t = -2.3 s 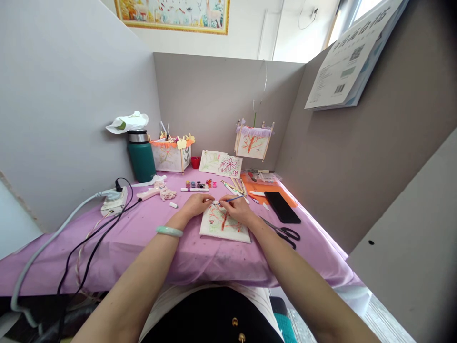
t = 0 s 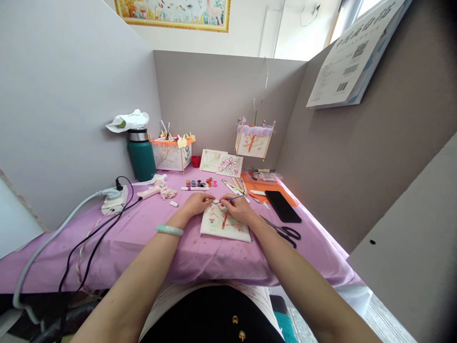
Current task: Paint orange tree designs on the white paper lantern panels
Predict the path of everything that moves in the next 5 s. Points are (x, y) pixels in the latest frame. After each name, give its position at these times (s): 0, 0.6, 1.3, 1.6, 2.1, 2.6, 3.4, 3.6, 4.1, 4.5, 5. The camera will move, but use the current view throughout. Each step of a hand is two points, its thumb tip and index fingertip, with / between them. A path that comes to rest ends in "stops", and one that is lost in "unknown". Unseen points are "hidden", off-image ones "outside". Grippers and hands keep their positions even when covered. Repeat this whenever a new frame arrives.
thin blue paintbrush: (232, 198) (232, 198) (232, 198) (232, 198) (232, 198) (234, 194) (236, 192) (236, 191) (237, 192) (236, 190) (236, 188)
right hand: (223, 201)/(220, 203) (223, 200)/(220, 203) (224, 200)/(220, 203) (223, 201)/(220, 204) (223, 201)/(221, 204) (226, 198)/(224, 203) (228, 195)/(227, 201) (228, 194)/(228, 201) (230, 193)/(228, 198) (230, 193)/(229, 200) (229, 193)/(230, 201)

